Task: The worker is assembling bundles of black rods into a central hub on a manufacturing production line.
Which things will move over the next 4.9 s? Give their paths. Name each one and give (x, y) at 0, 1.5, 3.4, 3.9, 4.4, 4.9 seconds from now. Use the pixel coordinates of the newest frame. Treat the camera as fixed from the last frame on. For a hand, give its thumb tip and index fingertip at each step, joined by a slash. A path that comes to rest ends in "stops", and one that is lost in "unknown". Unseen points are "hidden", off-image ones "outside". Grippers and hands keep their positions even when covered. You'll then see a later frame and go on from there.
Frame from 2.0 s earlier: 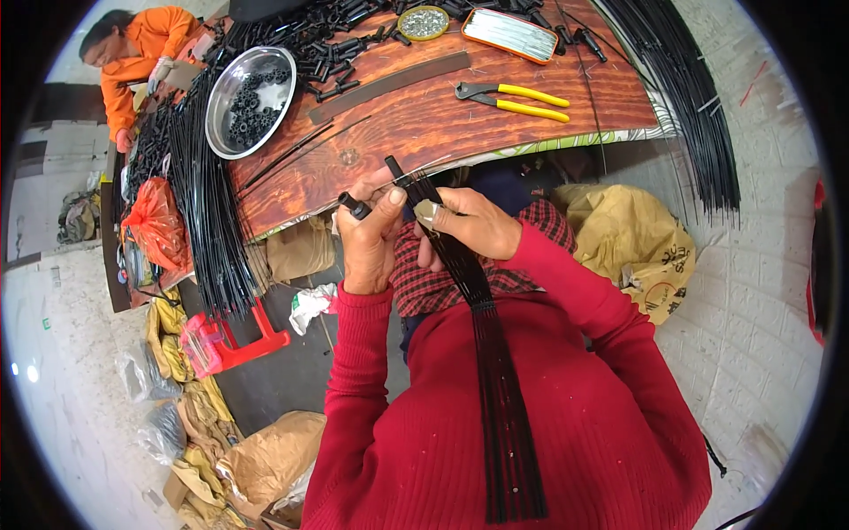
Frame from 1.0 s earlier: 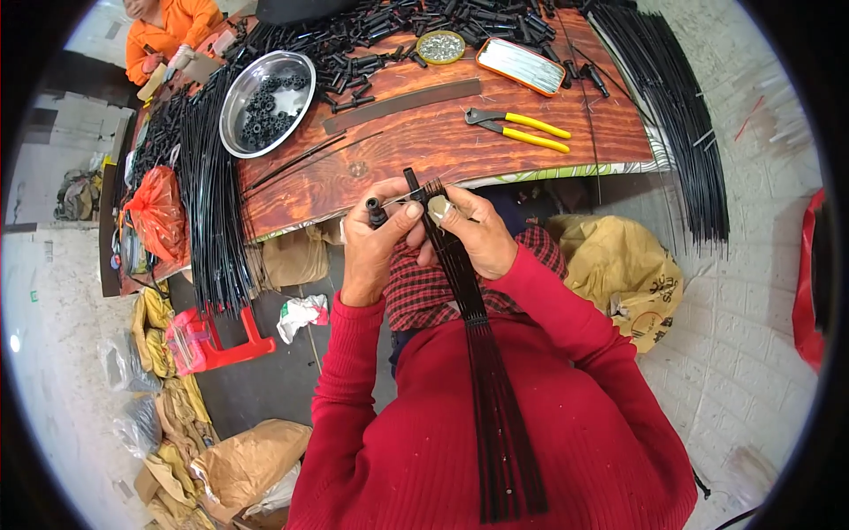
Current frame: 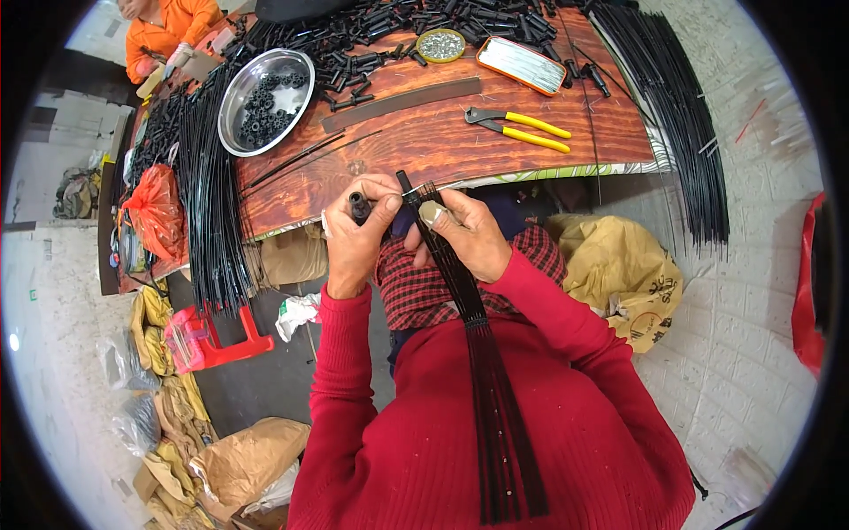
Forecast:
black plastic hub sleeve: (359, 207) (363, 168) (374, 178) stops
left hand: (399, 198)/(395, 200) (357, 173)/(365, 145) (397, 214)/(375, 158) stops
right hand: (429, 207)/(412, 209) (416, 215)/(402, 221) (415, 214)/(396, 215) (419, 214)/(400, 217) (415, 215)/(397, 214) (417, 219)/(399, 227)

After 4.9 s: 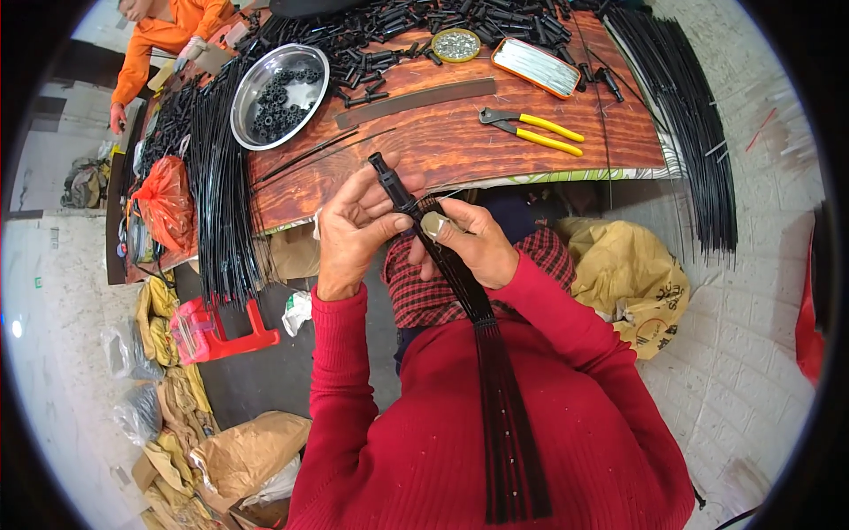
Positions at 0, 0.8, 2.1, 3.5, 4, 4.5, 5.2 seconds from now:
bundle of black rods: (484, 323) (461, 265) (379, 171) (399, 207) stops
black plastic hub sleeve: (390, 182) (412, 124) (361, 108) (360, 129) (363, 126) (363, 130) (369, 129)
left hand: (411, 219)/(391, 156) (393, 186)/(370, 141) (378, 139)/(376, 123) (375, 162)/(367, 141) (378, 158)/(369, 140) (379, 159)/(370, 140) (383, 160)/(377, 136)
right hand: (431, 218)/(412, 225) (436, 162)/(420, 164) (390, 158)/(391, 122) (402, 171)/(398, 167) (407, 166)/(405, 162) (411, 167)/(408, 159) (410, 171)/(409, 168)

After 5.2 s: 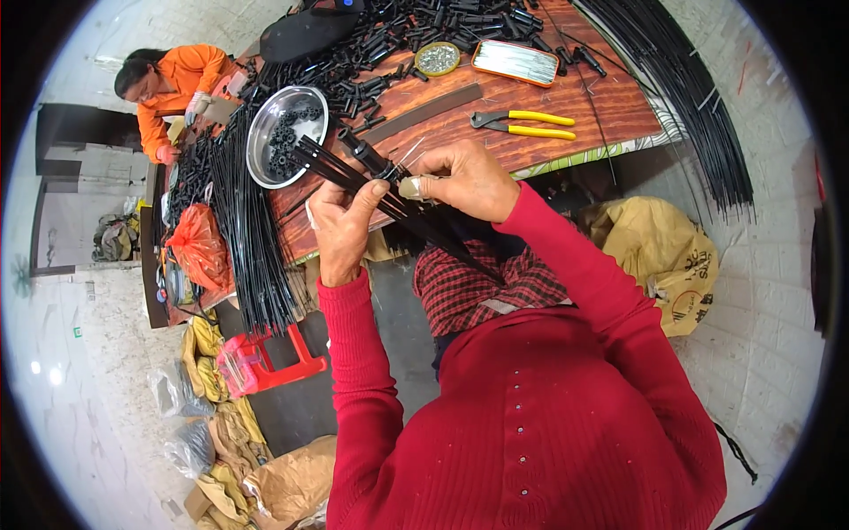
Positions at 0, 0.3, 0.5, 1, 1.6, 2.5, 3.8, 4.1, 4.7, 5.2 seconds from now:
bundle of black rods: (413, 219) (414, 218) (415, 219) (414, 218) (413, 218) (408, 221) (403, 224) (407, 223) (413, 209) (435, 120)
black plastic hub sleeve: (366, 154) (365, 152) (363, 152) (362, 152) (360, 152) (355, 167) (352, 166) (357, 166) (367, 136) (422, 52)
left hand: (383, 179)/(375, 158) (383, 178)/(375, 161) (381, 177)/(374, 163) (381, 174)/(371, 161) (378, 174)/(367, 160) (372, 191)/(362, 165) (372, 191)/(362, 178) (374, 189)/(367, 174) (380, 150)/(374, 131) (423, 68)/(412, 53)
right hand: (411, 185)/(410, 182) (411, 188)/(414, 188) (409, 186)/(412, 186) (409, 180)/(407, 185) (407, 180)/(404, 183) (399, 191)/(403, 194) (399, 198)/(405, 192) (397, 195)/(404, 191) (409, 164)/(418, 164) (448, 95)/(453, 95)

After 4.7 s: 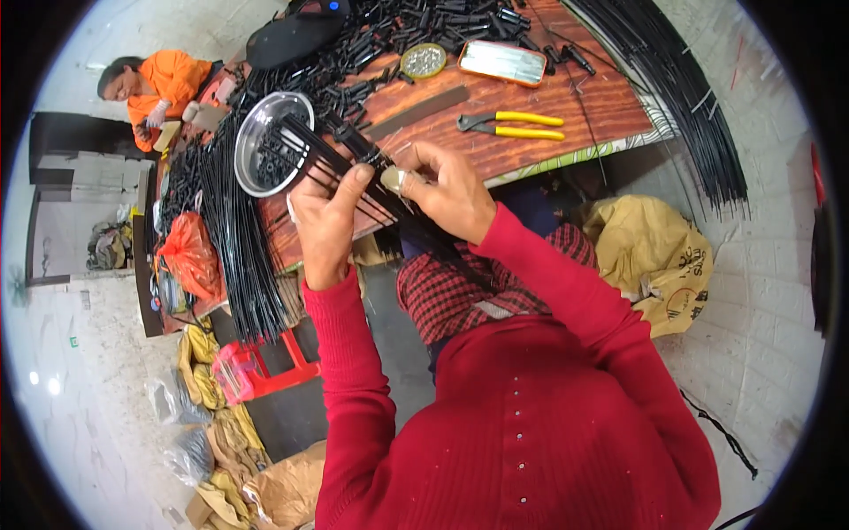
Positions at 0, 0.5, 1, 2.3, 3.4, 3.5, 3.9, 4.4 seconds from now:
bundle of black rods: (405, 217) (424, 129) (387, 130) (392, 213) (401, 254) stops
black plastic hub sleeve: (358, 146) (412, 63) (364, 74) (374, 161) (360, 192) stops
left hand: (371, 160)/(365, 141) (412, 79)/(401, 63) (371, 93)/(357, 79) (377, 187)/(372, 169) (375, 220)/(372, 209) (376, 221)/(374, 210) (378, 230)/(372, 217) (375, 232)/(367, 214)
right hand: (400, 173)/(409, 173) (437, 104)/(443, 105) (402, 105)/(409, 105) (411, 189)/(412, 185) (400, 229)/(410, 230) (402, 230)/(408, 229) (407, 230)/(410, 227) (407, 228)/(402, 225)

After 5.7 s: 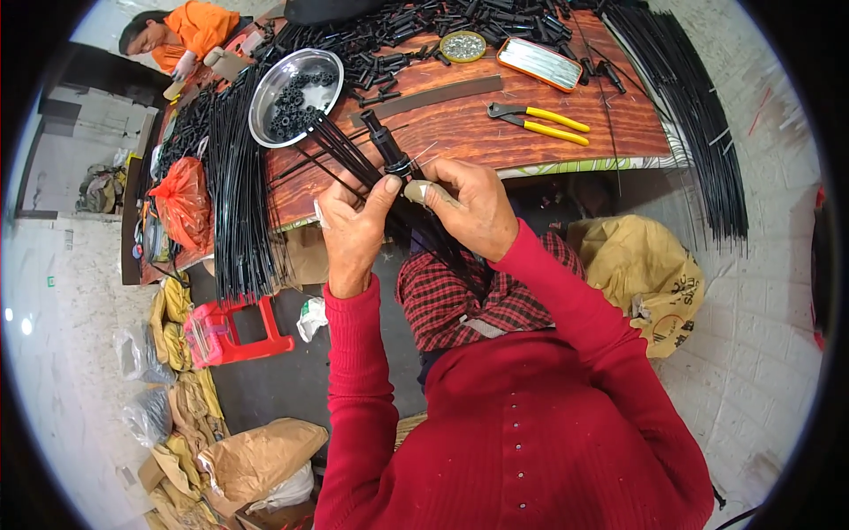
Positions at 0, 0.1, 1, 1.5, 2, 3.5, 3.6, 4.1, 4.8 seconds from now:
bundle of black rods: (411, 216) (410, 216) (412, 237) (408, 232) (411, 235) (414, 234) (416, 233) (407, 229) (375, 252)
black plastic hub sleeve: (385, 142) (384, 144) (386, 165) (371, 165) (370, 171) (392, 171) (393, 170) (374, 165) (324, 195)
left hand: (396, 177)/(388, 164) (395, 179)/(389, 165) (398, 204)/(390, 183) (392, 199)/(376, 175) (391, 206)/(376, 182) (406, 202)/(393, 172) (407, 202)/(393, 171) (388, 195)/(377, 166) (344, 225)/(333, 200)
right hand: (422, 189)/(427, 186) (423, 189)/(426, 183) (423, 208)/(426, 205) (424, 209)/(420, 202) (420, 210)/(417, 206) (386, 147)/(388, 135) (385, 146)/(388, 132) (375, 147)/(372, 132) (386, 229)/(386, 218)

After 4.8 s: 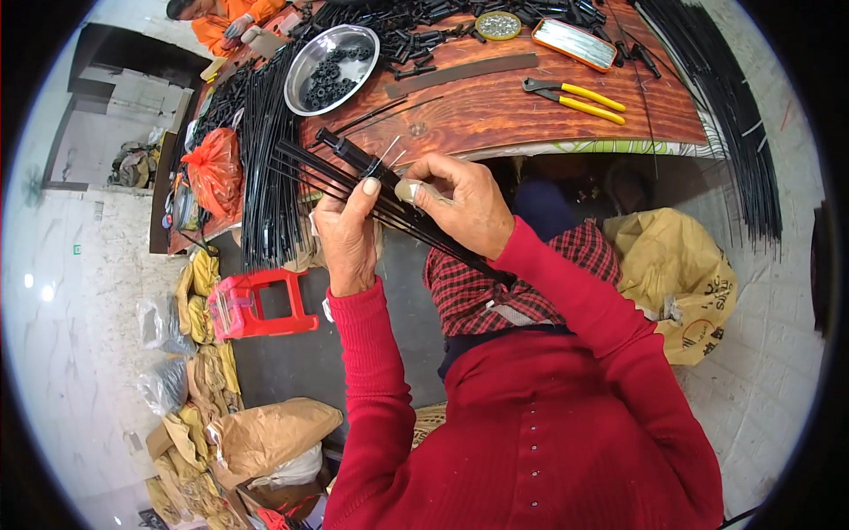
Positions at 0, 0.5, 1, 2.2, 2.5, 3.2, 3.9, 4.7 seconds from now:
black plastic hub sleeve: (352, 154) (349, 161) (349, 162) (341, 168) (343, 168) (350, 153) (348, 158) (352, 160)
left hand: (370, 183)/(361, 160) (371, 190)/(360, 167) (369, 189)/(359, 166) (352, 189)/(350, 171) (351, 188)/(352, 172) (358, 173)/(359, 161) (356, 176)/(356, 165) (364, 183)/(361, 162)

